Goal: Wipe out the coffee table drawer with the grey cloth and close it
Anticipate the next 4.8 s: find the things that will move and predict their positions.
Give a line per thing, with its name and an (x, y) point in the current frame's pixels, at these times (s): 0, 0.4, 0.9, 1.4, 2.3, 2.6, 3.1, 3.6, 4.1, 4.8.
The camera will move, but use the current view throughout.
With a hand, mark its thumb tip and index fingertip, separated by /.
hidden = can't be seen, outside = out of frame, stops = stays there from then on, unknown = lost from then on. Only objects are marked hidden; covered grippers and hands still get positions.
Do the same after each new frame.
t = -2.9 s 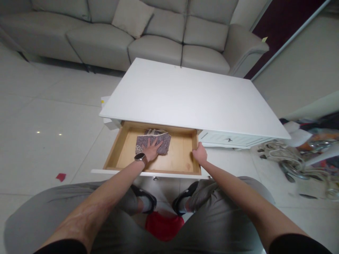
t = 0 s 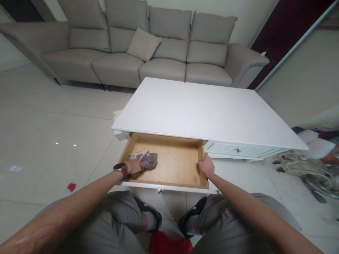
grey patterned cloth: (144, 162) (158, 152) (183, 154) (185, 161) (147, 153) (146, 150) (120, 148) (130, 143) (110, 171) (116, 155)
left hand: (145, 169)/(142, 168) (158, 158)/(161, 153) (188, 160)/(191, 151) (186, 169)/(194, 169) (141, 161)/(151, 160) (142, 149)/(148, 143) (115, 154)/(123, 146) (130, 145)/(135, 137) (104, 175)/(112, 175) (118, 155)/(122, 155)

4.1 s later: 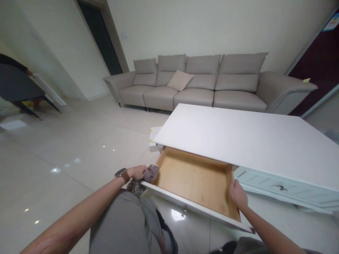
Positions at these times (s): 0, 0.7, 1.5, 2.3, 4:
grey patterned cloth: (147, 176) (151, 164) (153, 163) (154, 163) hidden
left hand: (143, 179)/(147, 181) (153, 164)/(155, 165) (158, 165)/(156, 164) (158, 165)/(156, 164) unknown

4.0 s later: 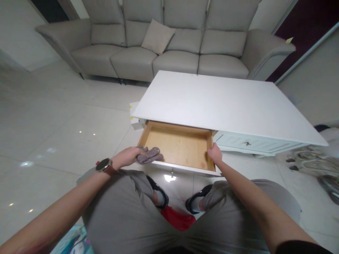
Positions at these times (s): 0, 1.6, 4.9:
grey patterned cloth: hidden (184, 177) (199, 162)
white-fronted wooden drawer: (177, 150) (174, 148) (176, 141)
right hand: (210, 149)/(211, 147) (213, 155)/(215, 158) (206, 158)/(203, 158)

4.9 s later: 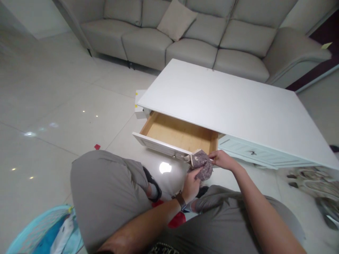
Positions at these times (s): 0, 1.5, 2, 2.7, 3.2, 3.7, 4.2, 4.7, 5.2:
grey patterned cloth: (200, 164) (150, 148) (166, 158) (157, 154) (175, 166) (178, 167) (173, 166) (171, 150) (170, 153)
white-fronted wooden drawer: (179, 138) (183, 139) (182, 140) (179, 140) (177, 138) (179, 136) (181, 132) (185, 128) (184, 130)
left hand: (200, 179)/(205, 167) (153, 149)/(150, 146) (167, 158)/(166, 159) (159, 156)/(156, 152) (174, 164)/(174, 160) (178, 168)/(183, 163) (169, 163)/(178, 158) (172, 141)/(182, 139) (175, 146)/(185, 143)
right hand: (208, 162)/(205, 161) (213, 156)/(212, 155) (210, 163)/(210, 161) (209, 160)/(211, 161) (210, 155)/(211, 155) (210, 145)/(212, 131) (211, 136)/(214, 123) (213, 132)/(213, 124) (196, 142)/(197, 128)

